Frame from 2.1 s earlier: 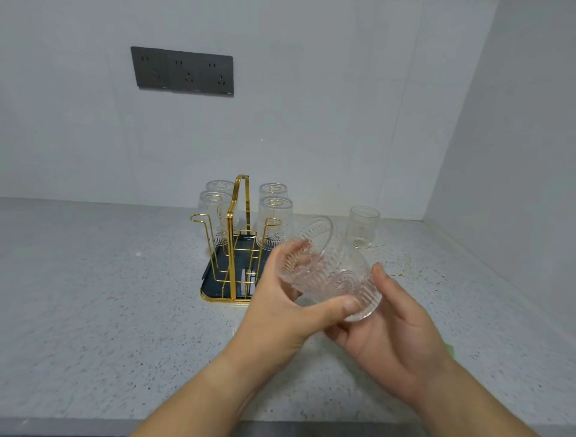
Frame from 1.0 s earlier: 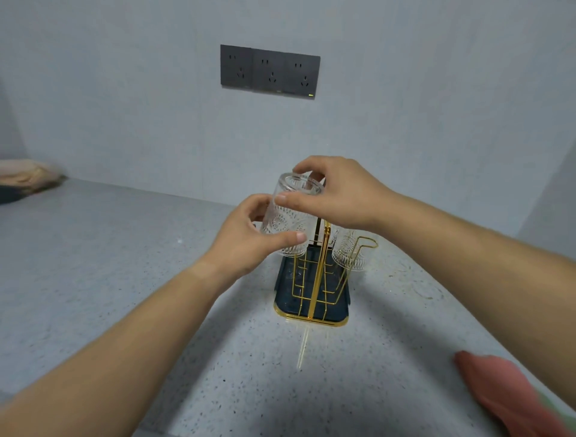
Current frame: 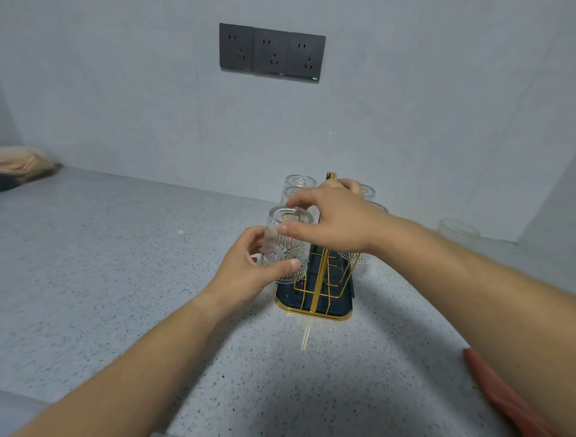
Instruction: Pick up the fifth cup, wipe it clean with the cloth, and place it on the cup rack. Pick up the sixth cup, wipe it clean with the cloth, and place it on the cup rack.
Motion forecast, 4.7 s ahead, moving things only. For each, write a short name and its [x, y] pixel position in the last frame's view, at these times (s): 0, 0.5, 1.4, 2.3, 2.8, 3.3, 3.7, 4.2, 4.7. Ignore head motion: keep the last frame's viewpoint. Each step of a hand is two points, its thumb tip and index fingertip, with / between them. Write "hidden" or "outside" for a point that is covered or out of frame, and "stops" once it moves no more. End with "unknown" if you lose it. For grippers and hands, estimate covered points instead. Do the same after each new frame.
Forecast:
clear ribbed glass cup: [457, 236] [457, 236] [457, 236] [500, 246] [461, 307] [462, 330] [455, 328] [457, 328] [450, 314]
pink and green cloth: [504, 398] [504, 398] [504, 398] [504, 398] [504, 398] [457, 389] [446, 364] [443, 331] [408, 331]
left hand: [301, 265]/[281, 233] [290, 250]/[256, 227] [472, 247]/[427, 235] [502, 234]/[487, 229] [464, 297]/[461, 294] [471, 320]/[459, 312] [457, 318]/[450, 311] [465, 314]/[451, 307] [470, 302]/[452, 290]
right hand: [278, 218]/[285, 202] [358, 211]/[354, 198] [484, 264]/[488, 250] [499, 247]/[502, 235] [497, 341]/[492, 317] outside/[489, 354] [499, 394]/[473, 357] [554, 310]/[505, 295] [505, 332]/[502, 286]

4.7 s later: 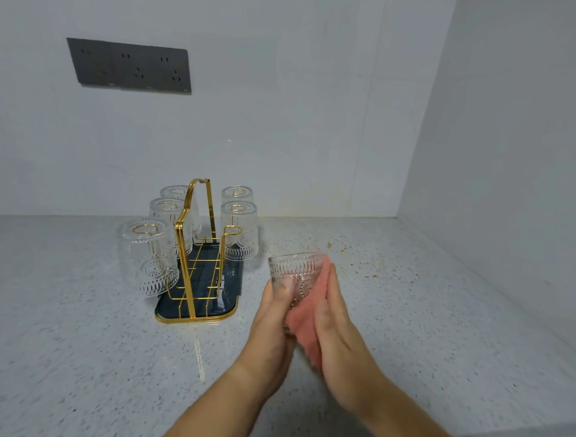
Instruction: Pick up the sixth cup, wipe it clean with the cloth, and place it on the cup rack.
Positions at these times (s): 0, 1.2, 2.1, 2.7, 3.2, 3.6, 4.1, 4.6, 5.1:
clear ribbed glass cup: [297, 288] [304, 292] [314, 294] [321, 318] [323, 309] [319, 297] [312, 284] [318, 294] [320, 311]
pink and green cloth: [311, 314] [319, 327] [330, 317] [340, 299] [341, 286] [332, 324] [315, 341] [328, 339] [339, 314]
left hand: [299, 275]/[306, 267] [319, 280]/[306, 282] [340, 281]/[315, 280] [337, 280]/[333, 284] [312, 265]/[344, 281] [309, 276]/[333, 281] [302, 266]/[314, 277] [340, 293]/[320, 286] [332, 287]/[326, 294]
right hand: [319, 293]/[326, 255] [322, 328]/[342, 267] [345, 299]/[339, 255] [357, 282]/[332, 256] [361, 269]/[326, 255] [350, 296]/[325, 269] [328, 319]/[314, 274] [355, 319]/[333, 280] [345, 301]/[328, 262]

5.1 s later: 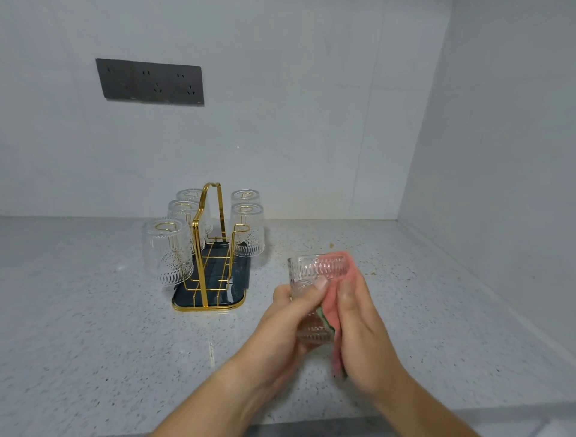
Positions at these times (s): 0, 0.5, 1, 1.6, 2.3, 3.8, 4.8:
clear ribbed glass cup: [318, 296] [327, 311] [319, 315] [322, 324] [324, 327] [321, 323] [316, 316]
pink and green cloth: [336, 302] [338, 278] [335, 321] [334, 333] [330, 335] [331, 334] [328, 325]
left hand: [327, 273]/[324, 283] [333, 294]/[342, 291] [330, 306]/[318, 301] [339, 298]/[338, 311] [309, 281]/[322, 326] [308, 279]/[332, 340] [312, 285]/[331, 324]
right hand: [337, 284]/[324, 253] [344, 244]/[311, 249] [325, 366]/[297, 352] [305, 356]/[297, 349] [304, 368]/[299, 365] [312, 350]/[300, 374] [306, 338]/[299, 358]

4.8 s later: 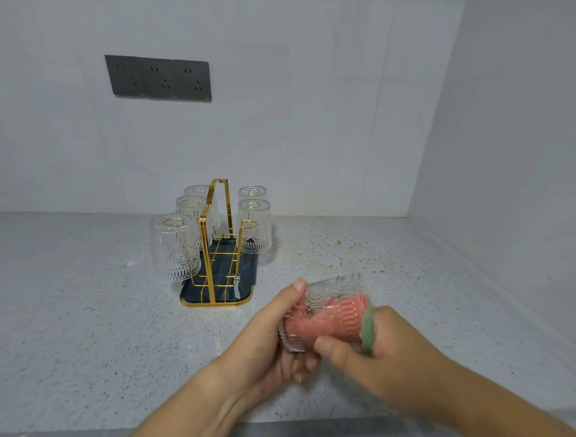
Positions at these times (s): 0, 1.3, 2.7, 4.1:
clear ribbed glass cup: [324, 314] [323, 343] [319, 321] [332, 309]
pink and green cloth: [337, 323] [342, 342] [343, 311] [353, 312]
left hand: [320, 283]/[339, 323] [326, 307]/[359, 346] [327, 295]/[342, 315] [345, 337]/[331, 284]
right hand: [314, 337]/[307, 356] [324, 362]/[330, 370] [352, 290]/[328, 307] [360, 284]/[336, 305]

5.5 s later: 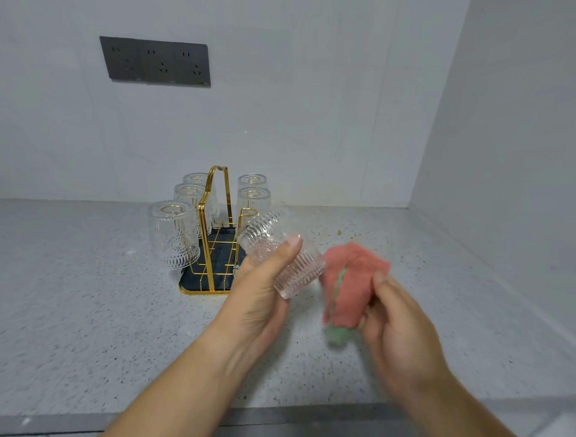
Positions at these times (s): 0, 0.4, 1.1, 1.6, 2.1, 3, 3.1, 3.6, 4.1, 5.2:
clear ribbed glass cup: [281, 252] [306, 264] [299, 258] [285, 270] [297, 249] [287, 189] [278, 190] [254, 202] [248, 226] [250, 235]
pink and green cloth: [349, 287] [343, 288] [330, 326] [352, 315] [348, 318] stops
left hand: [307, 244]/[299, 229] [331, 263]/[330, 242] [337, 281]/[296, 242] [321, 275]/[287, 246] [330, 268]/[293, 235] [237, 112]/[253, 139] [225, 117]/[249, 148] [221, 147]/[239, 165] [220, 171]/[237, 182] [225, 199]/[241, 194]
right hand: [373, 268]/[338, 296] [347, 247]/[325, 233] [338, 274]/[301, 277] [350, 292]/[340, 286] [323, 256]/[282, 263] [286, 167]/[307, 150] [271, 170]/[298, 143] [237, 196]/[268, 155] [231, 226]/[256, 186] [244, 237]/[266, 201]

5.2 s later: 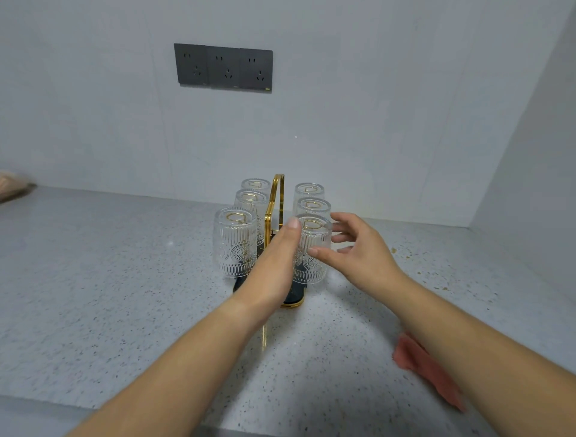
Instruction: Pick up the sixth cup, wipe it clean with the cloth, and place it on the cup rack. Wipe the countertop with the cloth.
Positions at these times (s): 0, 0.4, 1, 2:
pink and green cloth: [425, 368] [425, 368] [475, 356] outside
left hand: [299, 214]/[310, 209] [340, 284]/[320, 269] [446, 333]/[452, 351] outside
right hand: [308, 253]/[329, 215] [405, 322]/[403, 316] [457, 368]/[439, 339] outside

